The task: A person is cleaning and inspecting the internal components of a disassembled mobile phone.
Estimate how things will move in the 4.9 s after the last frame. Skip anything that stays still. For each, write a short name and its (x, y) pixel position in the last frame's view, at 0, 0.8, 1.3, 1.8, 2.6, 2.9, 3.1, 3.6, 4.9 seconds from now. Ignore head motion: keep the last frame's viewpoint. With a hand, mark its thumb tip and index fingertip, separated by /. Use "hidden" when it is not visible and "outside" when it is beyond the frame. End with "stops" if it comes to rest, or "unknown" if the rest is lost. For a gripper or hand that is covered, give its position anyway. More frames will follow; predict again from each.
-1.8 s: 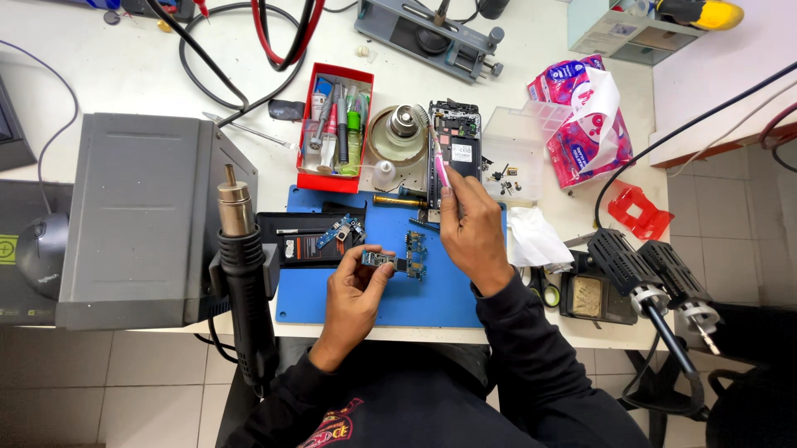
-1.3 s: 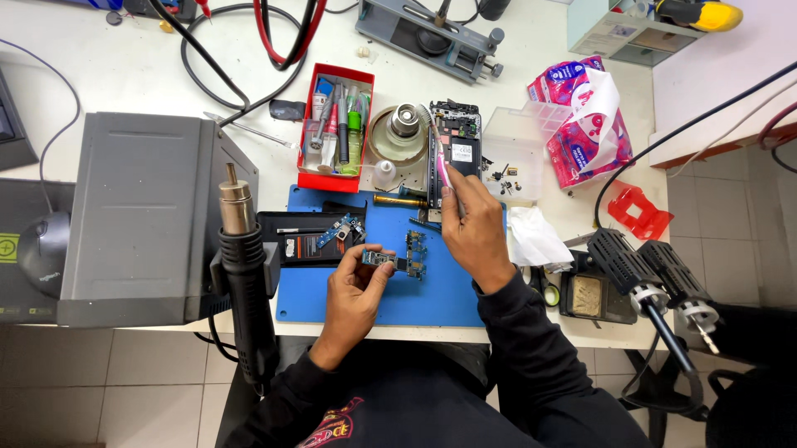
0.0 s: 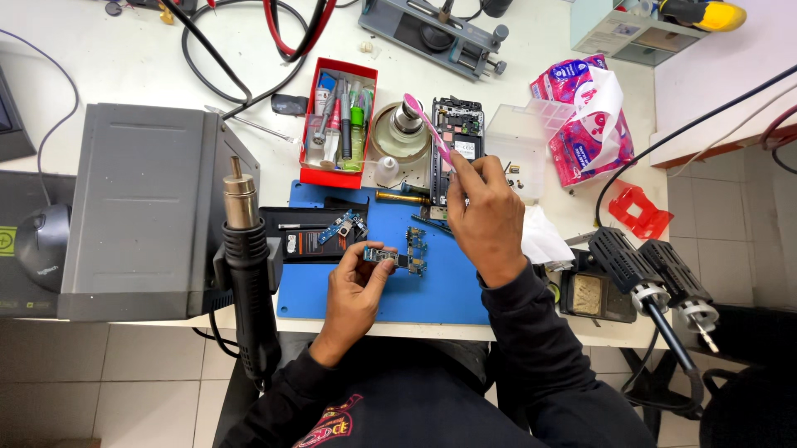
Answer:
pink and white toothbrush: (441, 146) (428, 265) (436, 242) (436, 248) (440, 241) (429, 265) (427, 259) (446, 246) (416, 284)
L-shaped phone motherboard: (400, 259) (365, 250) (364, 258) (364, 258) (358, 264) (359, 266) (359, 268) (359, 263) (379, 253)
left hand: (390, 260)/(385, 245) (335, 248)/(339, 235) (337, 252)/(341, 240) (336, 253)/(341, 240) (328, 257)/(332, 245) (329, 257)/(335, 246) (329, 260)/(335, 249) (328, 256)/(334, 244) (369, 248)/(376, 229)
right hand: (459, 177)/(452, 154) (446, 268)/(433, 264) (456, 249)/(445, 245) (452, 253)/(440, 248) (457, 247)/(445, 243) (446, 265)/(434, 262) (446, 262)/(433, 260) (463, 249)/(454, 246) (411, 291)/(415, 287)

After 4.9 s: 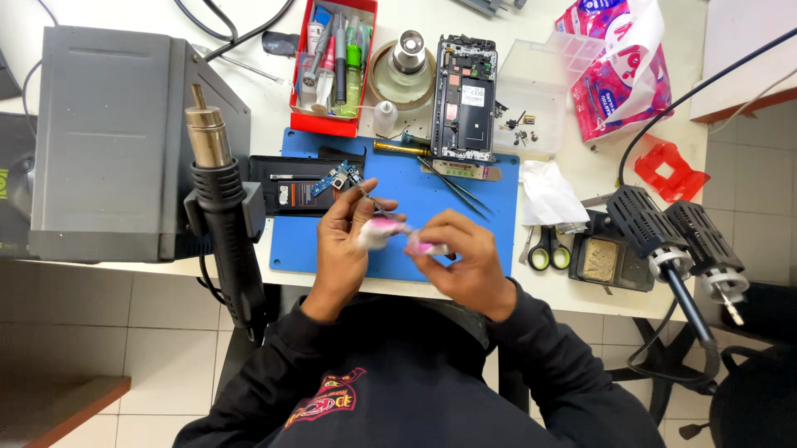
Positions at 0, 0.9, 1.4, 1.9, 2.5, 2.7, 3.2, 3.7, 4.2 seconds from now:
pink and white toothbrush: (411, 239) (392, 260) (400, 254) (401, 245) (431, 212) (421, 207) stops
L-shaped phone motherboard: (376, 207) (384, 208) (386, 210) (385, 213) (377, 225) (377, 226) (379, 226) (398, 217) (405, 209)
blue-green metal tweezers: (455, 188) (455, 188) (455, 188) (455, 188) (455, 188) (452, 181) (456, 188) (483, 204) (465, 216)
small metal shield cover: hidden hidden hidden hidden (360, 194) (361, 199) (366, 200) (376, 202) hidden
right hand: (407, 247)/(410, 243) (395, 262)/(395, 250) (402, 257)/(400, 244) (397, 268)/(400, 240) (445, 229)/(446, 219) (454, 211)/(460, 198) (463, 200)/(470, 195) (463, 210)/(477, 206) (453, 218)/(456, 207)

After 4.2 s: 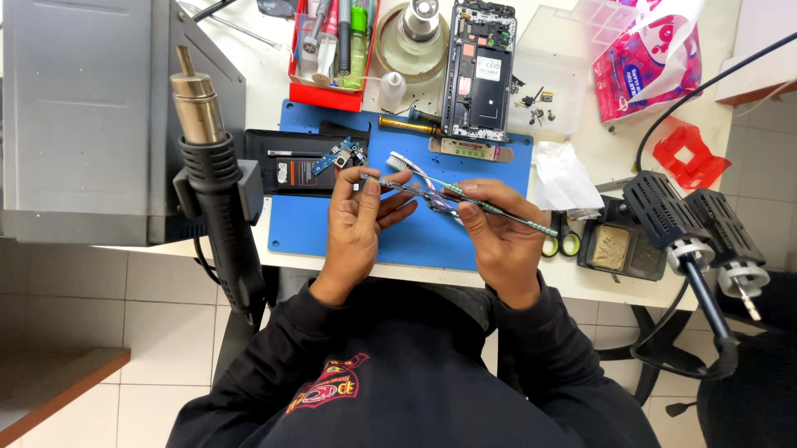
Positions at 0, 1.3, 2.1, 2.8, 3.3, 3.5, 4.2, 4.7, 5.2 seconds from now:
blue-green metal tweezers: (492, 209) (456, 219) (427, 235) (417, 239) (443, 226) (461, 219) (456, 217) stops
left hand: (372, 182)/(378, 173) (377, 190)/(378, 176) (378, 185)/(378, 171) (377, 182)/(378, 169) (390, 179)/(391, 173) (391, 181)/(391, 176) (382, 180)/(388, 169) stops
right hand: (464, 203)/(468, 191) (429, 212)/(439, 210) (402, 224)/(407, 225) (399, 227)/(398, 227) (416, 211)/(422, 211) (435, 202)/(441, 202) (426, 207)/(436, 205) stops

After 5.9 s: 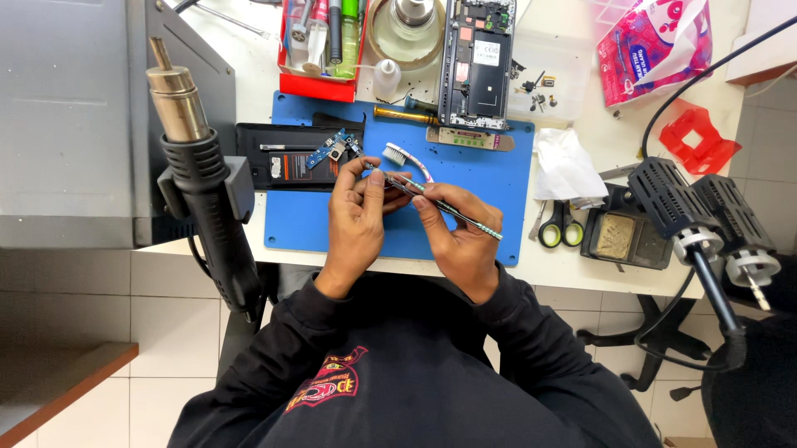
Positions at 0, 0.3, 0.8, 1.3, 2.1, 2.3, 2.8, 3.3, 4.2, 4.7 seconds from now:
L-shaped phone motherboard: (406, 187) (402, 188) (397, 186) (395, 191) (399, 193) (403, 196) (402, 193) (400, 192) (386, 201) (382, 195)
blue-green metal tweezers: (451, 209) (438, 220) (415, 235) (405, 245) (426, 232) (439, 226) (433, 228) (435, 227) (462, 186) (506, 169)
left hand: (378, 174)/(383, 162) (376, 178)/(377, 163) (360, 177)/(374, 166) (358, 179)/(371, 169) (375, 181)/(384, 170) (372, 182)/(384, 168) (368, 181)/(380, 168) (368, 181)/(378, 170) (337, 186)/(349, 170) (332, 174)/(349, 153)
right hand: (420, 197)/(430, 195) (407, 205)/(414, 200) (385, 220)/(393, 211) (382, 229)/(384, 223) (402, 218)/(404, 211) (413, 212)/(416, 203) (404, 218)/(413, 199) (406, 214)/(413, 203) (427, 179)/(434, 174) (482, 167)/(489, 159)

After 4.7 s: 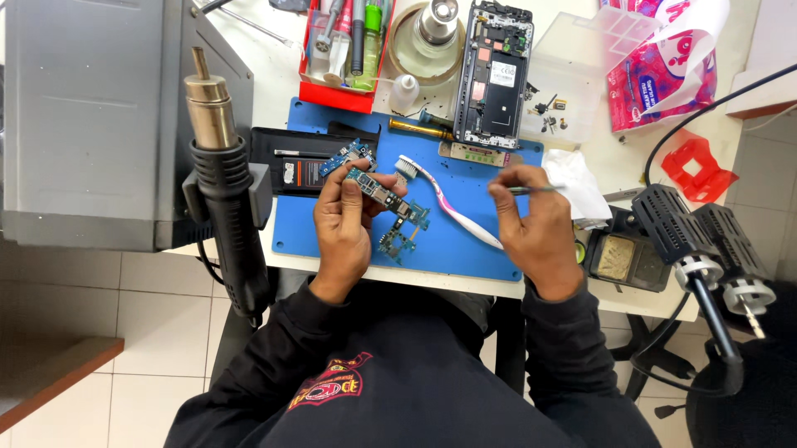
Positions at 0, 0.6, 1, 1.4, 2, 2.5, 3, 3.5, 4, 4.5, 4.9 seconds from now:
pink and white toothbrush: (447, 207) (447, 207) (450, 204) (494, 192) (531, 136) (491, 73) (489, 62) (487, 114) (458, 199) (452, 203) (467, 184)
L-shaped phone motherboard: (395, 205) (393, 211) (393, 210) (401, 209) (431, 205) (421, 202) (424, 203) (402, 207) (399, 231) (402, 230) (404, 226)
blue-green metal tweezers: (523, 189) (460, 180) stops
left hand: (347, 182)/(364, 162) (345, 182)/(359, 154) (346, 185)/(354, 150) (354, 187)/(368, 165) (387, 184)/(400, 166) (382, 187)/(394, 167) (384, 191)/(396, 169) (366, 175)/(383, 156) (384, 179)/(415, 176) (390, 175)/(422, 182) (391, 174)/(417, 190)
right hand: (495, 184)/(502, 177) (459, 197)/(470, 189) (443, 209)/(452, 202) (472, 194)/(477, 191) (503, 166)/(500, 141) (495, 102)/(484, 81) (499, 104)/(491, 78) (508, 129)/(492, 109) (480, 182)/(467, 178) (474, 184)/(459, 184) (480, 173)/(472, 174)

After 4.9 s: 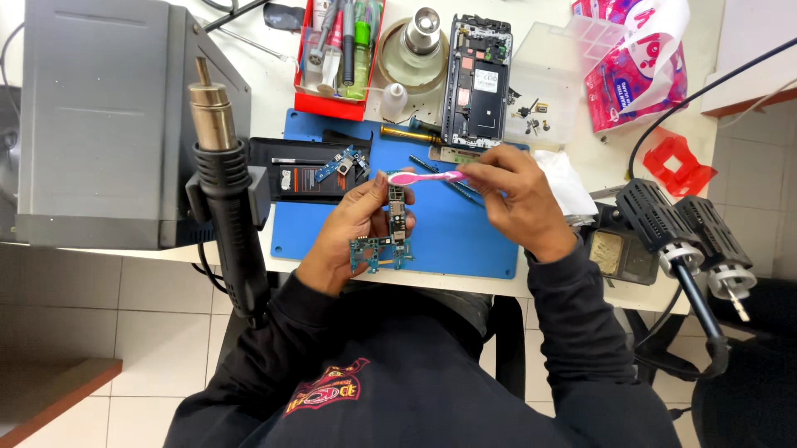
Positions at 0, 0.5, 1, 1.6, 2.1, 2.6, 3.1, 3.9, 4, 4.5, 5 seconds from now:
pink and white toothbrush: (451, 177) (468, 202) (465, 202) (463, 204) (466, 191) (460, 201) (475, 178) (464, 167) (454, 182) (457, 189) (465, 184)
L-shaped phone motherboard: (397, 227) (394, 194) (405, 187) (408, 179) (395, 177) (380, 158) (387, 173) (388, 170) (383, 173) stops
left hand: (383, 177)/(408, 191) (349, 160)/(371, 149) (361, 166)/(372, 141) (368, 160)/(392, 143) (355, 168)/(373, 155) (338, 153)/(355, 135) (348, 165)/(366, 150) (350, 160)/(368, 146) (349, 163)/(368, 148) (342, 164)/(361, 149) (346, 169)/(364, 154)
right hand: (467, 174)/(460, 175) (481, 202)/(471, 202) (482, 203)/(475, 200) (480, 204)/(473, 202) (485, 188)/(475, 190) (482, 197)/(473, 199) (494, 173)/(487, 177) (483, 172)/(475, 172) (471, 186)/(463, 186) (474, 194)/(467, 194) (483, 187)/(474, 187)

